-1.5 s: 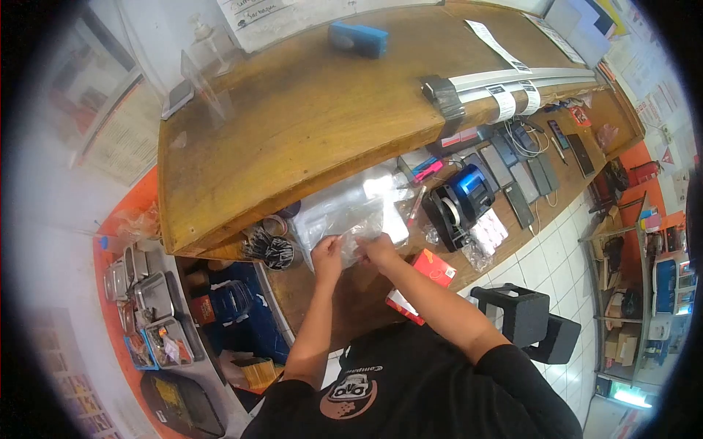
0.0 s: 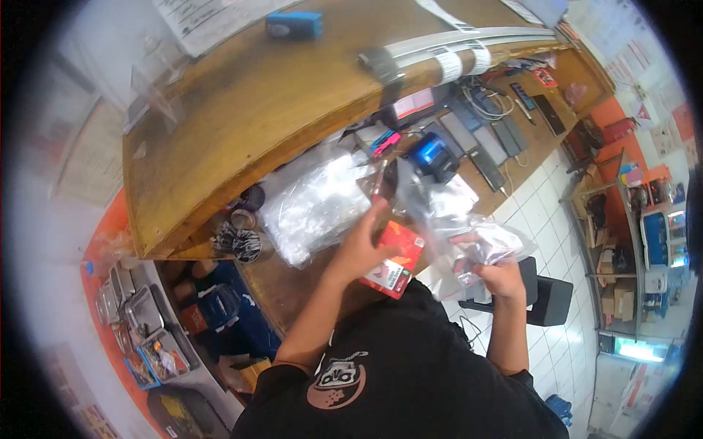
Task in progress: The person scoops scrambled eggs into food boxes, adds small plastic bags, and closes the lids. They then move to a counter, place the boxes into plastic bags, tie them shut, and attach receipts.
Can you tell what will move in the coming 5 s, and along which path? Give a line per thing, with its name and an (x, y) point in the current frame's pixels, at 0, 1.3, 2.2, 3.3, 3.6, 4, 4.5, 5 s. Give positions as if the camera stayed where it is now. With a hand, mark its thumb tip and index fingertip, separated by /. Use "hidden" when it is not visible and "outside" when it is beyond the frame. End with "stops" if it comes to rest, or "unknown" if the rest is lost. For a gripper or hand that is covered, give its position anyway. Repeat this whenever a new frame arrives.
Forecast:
clear plastic carrier bag: (467, 244) (491, 249) (500, 253) (470, 231) (484, 288) (445, 305) (297, 378) (316, 298)
left hand: (398, 239)/(384, 205) (462, 259)/(458, 263) (487, 285)/(482, 275) (436, 291)/(435, 286) (436, 312)/(442, 293) (414, 353)/(407, 345) (358, 339)/(321, 327) (382, 280)/(373, 268)
right hand: (478, 265)/(470, 234) (544, 256)/(559, 249) (529, 237)/(533, 232) (520, 247)/(520, 240) (539, 266)/(529, 256) (496, 271)/(484, 261) (407, 264)/(397, 264) (392, 272)/(392, 255)

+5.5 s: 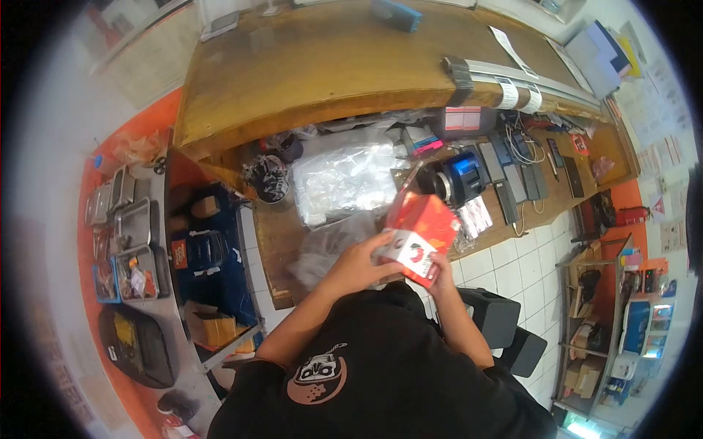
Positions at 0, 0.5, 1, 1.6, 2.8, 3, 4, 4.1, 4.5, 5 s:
red food boxes: (420, 237) (447, 225) (345, 257) (362, 258) (360, 260) (360, 260) (326, 246) (320, 243) (325, 229) (334, 255)
clear plastic carrier bag: (327, 252) (356, 258) (315, 254) (327, 256) (323, 241) (327, 238) (322, 245) (317, 242) (330, 237) (326, 249)
left hand: (396, 269)/(390, 233) (314, 245)/(318, 247) (296, 237)/(307, 238) (304, 278)/(301, 264) (326, 230)/(325, 225) (321, 231)/(322, 228) (266, 251)/(271, 242) (288, 254)/(309, 244) (341, 273)/(348, 272) (332, 257)/(324, 233)
right hand: (432, 254)/(417, 243) (473, 246)/(458, 208) (367, 251)/(327, 235) (379, 254)/(353, 245) (373, 255)/(346, 246) (374, 258)/(343, 244) (344, 243)/(331, 241) (341, 242)/(329, 240) (340, 218)/(334, 222) (333, 248)/(331, 239)

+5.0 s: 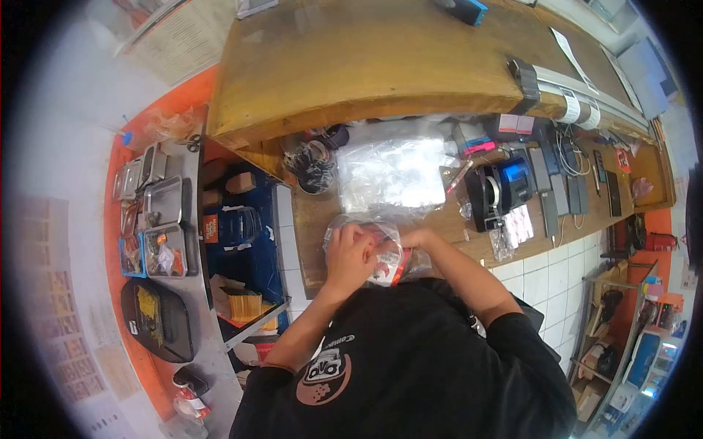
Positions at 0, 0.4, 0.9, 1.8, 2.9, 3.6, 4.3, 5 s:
red food boxes: (377, 257) (392, 257) stops
clear plastic carrier bag: (368, 248) (387, 258) (395, 263) (388, 247) (385, 261) (363, 258) (376, 275) (376, 255)
left hand: (374, 258)/(368, 233) (376, 255)/(381, 241) (380, 299)/(384, 301) (358, 286)/(365, 291) (352, 289)/(360, 292) (319, 271)/(323, 268) (318, 283)/(324, 280) (386, 271)/(379, 251)
right hand: (376, 248)/(374, 237) (448, 289)/(445, 277) (457, 285)/(439, 286) (438, 130)/(441, 122) (494, 140)/(501, 132) (345, 270)/(339, 269) (450, 277)/(442, 262) (372, 266)/(365, 247)

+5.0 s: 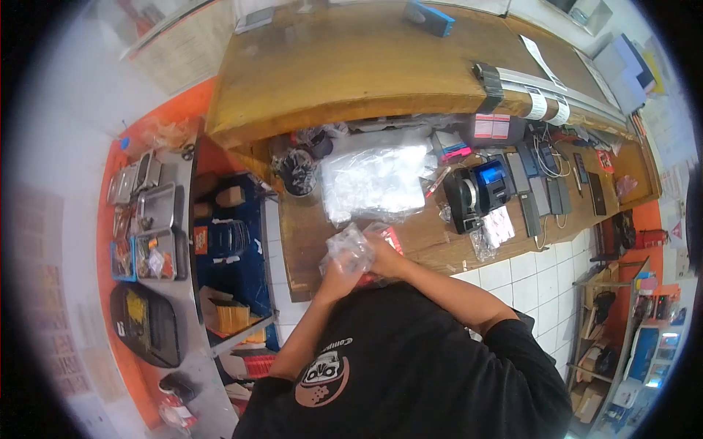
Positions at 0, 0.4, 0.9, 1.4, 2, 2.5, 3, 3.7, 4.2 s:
clear plastic carrier bag: (357, 252) (357, 259) (369, 258) (370, 253) (383, 251) (385, 249) (365, 250) (361, 246) (372, 241)
thin plastic tie: hidden hidden hidden hidden (480, 130) (421, 187) (374, 224) (360, 237) (362, 237)
left hand: (367, 267)/(360, 250) (376, 250)/(375, 224) (376, 256)/(374, 250) (376, 253)/(374, 245) (384, 249)/(380, 243) (386, 249)/(382, 243) (378, 249)/(374, 241) (348, 251)/(347, 234) (366, 265)/(373, 259)
right hand: (353, 263)/(347, 245) (344, 272)/(336, 253) (455, 138)/(457, 139) (450, 146)/(453, 146) (481, 140)/(477, 136) (420, 200)/(415, 197) (373, 234)/(370, 223) (365, 248)/(362, 233) (363, 238)/(360, 234)

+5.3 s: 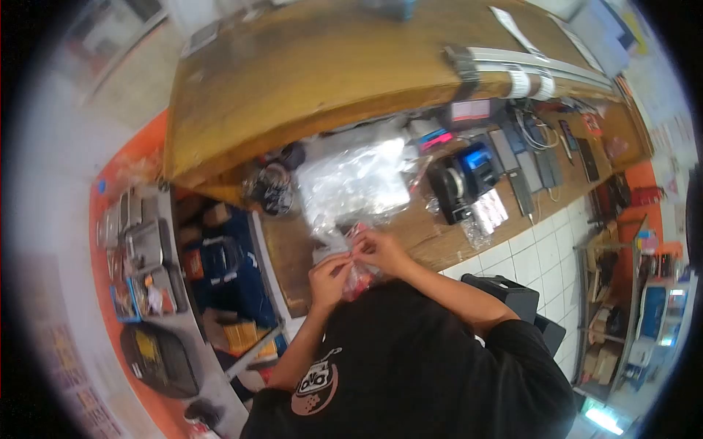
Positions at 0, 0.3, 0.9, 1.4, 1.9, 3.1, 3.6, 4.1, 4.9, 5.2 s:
printed paper receipt: (518, 82) (518, 82) (518, 82) (518, 82) (507, 95) (471, 242) (472, 243) (457, 244) (344, 281) (340, 278)
left hand: (348, 264)/(348, 259) (348, 265)/(347, 259) (348, 266)/(349, 262) (344, 269)/(339, 262) (372, 267)/(367, 255) (469, 237)/(467, 228) (472, 224)/(473, 227) (451, 232)/(449, 235) (332, 276)/(327, 263) (325, 262)/(323, 250)
right hand: (356, 257)/(354, 246) (357, 255)/(357, 244) (356, 257)/(352, 247) (378, 217)/(378, 207) (515, 111)/(518, 102) (483, 226)/(480, 225) (482, 252)/(482, 254) (469, 260)/(470, 260) (360, 296)/(363, 296) (358, 290)/(368, 293)

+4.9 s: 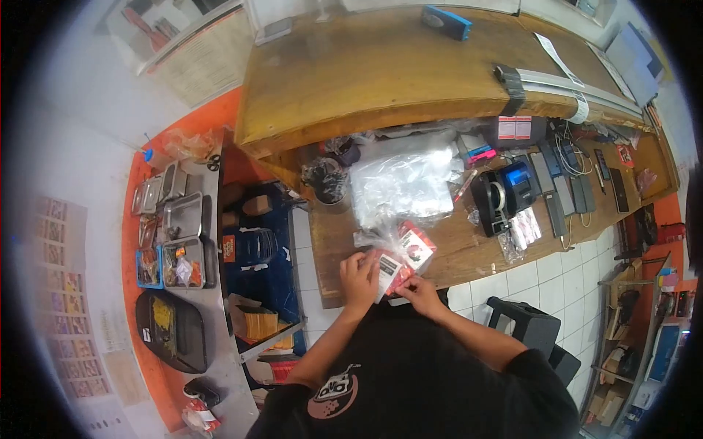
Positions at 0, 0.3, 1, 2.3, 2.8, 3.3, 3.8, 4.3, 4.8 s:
red food boxes: (402, 258) (402, 258) (399, 248) (352, 55) (352, 55) (352, 55) (352, 55) hidden hidden
clear plastic carrier bag: (395, 254) (397, 253) (392, 252) (348, 53) (348, 53) (348, 53) (348, 53) hidden hidden
printed paper receipt: (386, 273) (381, 271) (393, 284) (358, 56) (358, 56) (358, 56) (358, 56) hidden hidden
crumpled clear plastic wrapper: hidden hidden hidden (396, 191) (396, 231) (349, 284) (253, 266) (279, 168) (311, 185)
left hand: (375, 265)/(373, 252) (370, 253)/(370, 241) (367, 269)/(379, 260) (399, 203)/(398, 200) (340, 265)/(336, 255) (329, 302)/(316, 275) (243, 265)/(250, 264) (267, 320)/(273, 323) (273, 314)/(275, 317)
right hand: (398, 290)/(400, 291) (396, 285)/(405, 289) (406, 269)/(399, 256) (455, 243)/(452, 240) (442, 195)/(436, 194) (357, 259)/(345, 258) (261, 247)/(256, 241) (279, 179)/(280, 168) (308, 197)/(313, 192)

